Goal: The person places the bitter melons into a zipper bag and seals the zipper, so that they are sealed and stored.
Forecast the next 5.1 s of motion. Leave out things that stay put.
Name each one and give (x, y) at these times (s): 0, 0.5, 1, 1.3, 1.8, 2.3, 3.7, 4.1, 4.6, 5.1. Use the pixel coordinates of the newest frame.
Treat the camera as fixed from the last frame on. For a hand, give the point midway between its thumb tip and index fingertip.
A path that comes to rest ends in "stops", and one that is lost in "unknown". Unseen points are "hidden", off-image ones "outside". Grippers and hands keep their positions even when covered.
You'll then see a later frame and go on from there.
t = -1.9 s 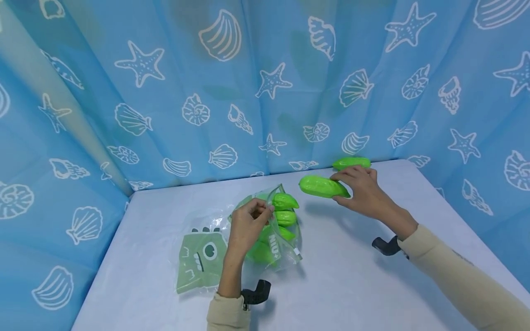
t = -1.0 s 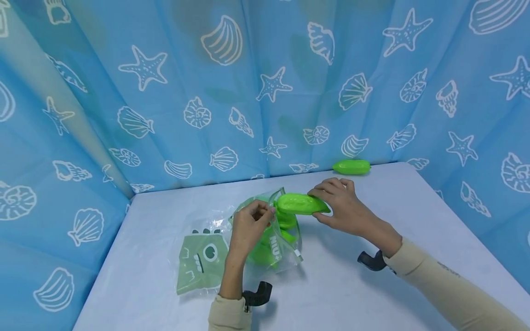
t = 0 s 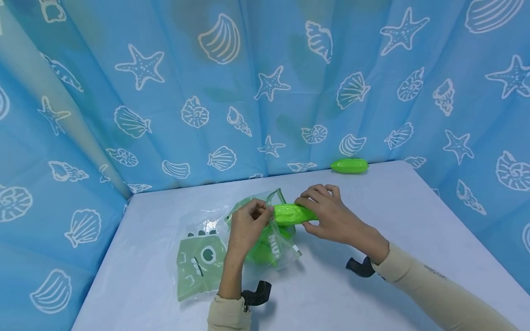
green bitter melon: (295, 214) (293, 203) (286, 206) (279, 203) (275, 205) (272, 204) (274, 194) stops
right hand: (301, 211) (304, 202) (291, 205) (285, 204) (277, 204) (275, 205) (323, 179) (333, 171) (343, 166) (348, 165)

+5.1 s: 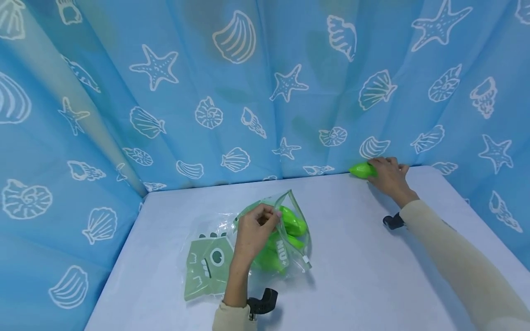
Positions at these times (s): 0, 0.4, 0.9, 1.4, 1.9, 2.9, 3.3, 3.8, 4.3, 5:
green bitter melon: (368, 171) (370, 171) (369, 176) (354, 193) (340, 205) (306, 215) (298, 215) (293, 215) (292, 217) (294, 226)
right hand: (368, 169) (372, 170) (370, 177) (355, 192) (341, 204) (311, 212) (299, 213) (289, 213) (286, 212) (294, 225)

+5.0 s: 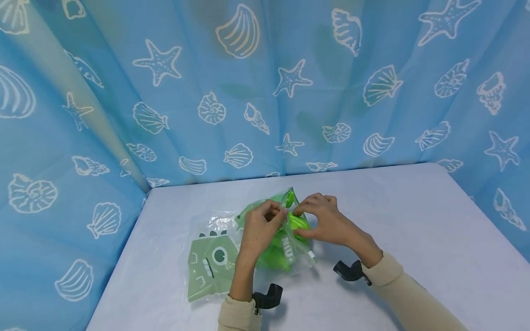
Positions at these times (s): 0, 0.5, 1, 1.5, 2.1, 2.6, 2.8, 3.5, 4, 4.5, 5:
clear zipper bag with green dinosaur print: (250, 245) (250, 247) (250, 245) (269, 235) (306, 235) (303, 237) (298, 236) (317, 226) (312, 213) (306, 205) (309, 206)
left hand: (290, 209) (290, 210) (289, 210) (286, 198) (277, 198) (278, 198) (274, 198) (314, 241) (282, 220) (254, 200) (252, 195)
right hand: (296, 221) (290, 215) (299, 197) (329, 173) (332, 184) (341, 200) (347, 191) (366, 171) (377, 165) (378, 163) (407, 162)

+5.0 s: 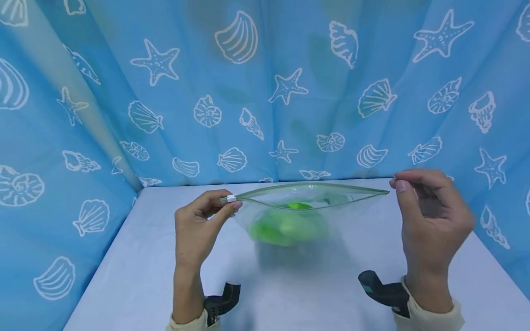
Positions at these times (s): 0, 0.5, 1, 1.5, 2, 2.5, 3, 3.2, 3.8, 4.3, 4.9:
clear zipper bag with green dinosaur print: (298, 213) (302, 215) (303, 220) (307, 231) (310, 232) (307, 232) (305, 232) (305, 233) (302, 235) stops
left hand: (241, 200) (247, 198) (247, 200) (265, 204) (269, 207) (269, 207) (267, 207) (267, 207) (266, 209) (266, 213) (258, 208)
right hand: (395, 174) (278, 198) (251, 198) (271, 207) (276, 209) (279, 209) (282, 209) (282, 209) (278, 211) (275, 213) (289, 205)

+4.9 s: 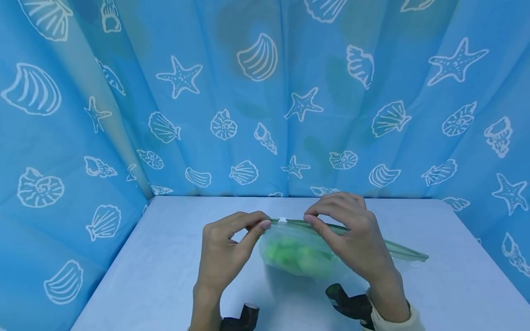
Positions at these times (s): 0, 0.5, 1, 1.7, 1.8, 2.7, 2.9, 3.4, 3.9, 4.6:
left hand: (274, 221) (283, 225) (278, 221) (276, 219) (276, 218) (271, 216) (271, 216) (268, 214) (265, 213) (262, 211)
right hand: (306, 218) (296, 227) (300, 226) (301, 225) (301, 224) (305, 225) (306, 225) (311, 224) stops

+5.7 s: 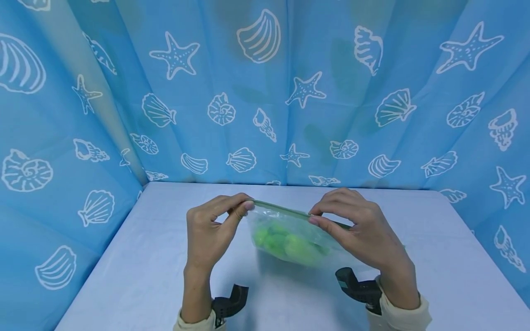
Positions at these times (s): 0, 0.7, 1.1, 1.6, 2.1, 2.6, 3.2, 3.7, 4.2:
left hand: (256, 201) (253, 200) (251, 200) (249, 199) (248, 198) (246, 197) stops
right hand: (314, 218) (321, 218) (323, 218) (325, 217) (328, 217) (329, 217) stops

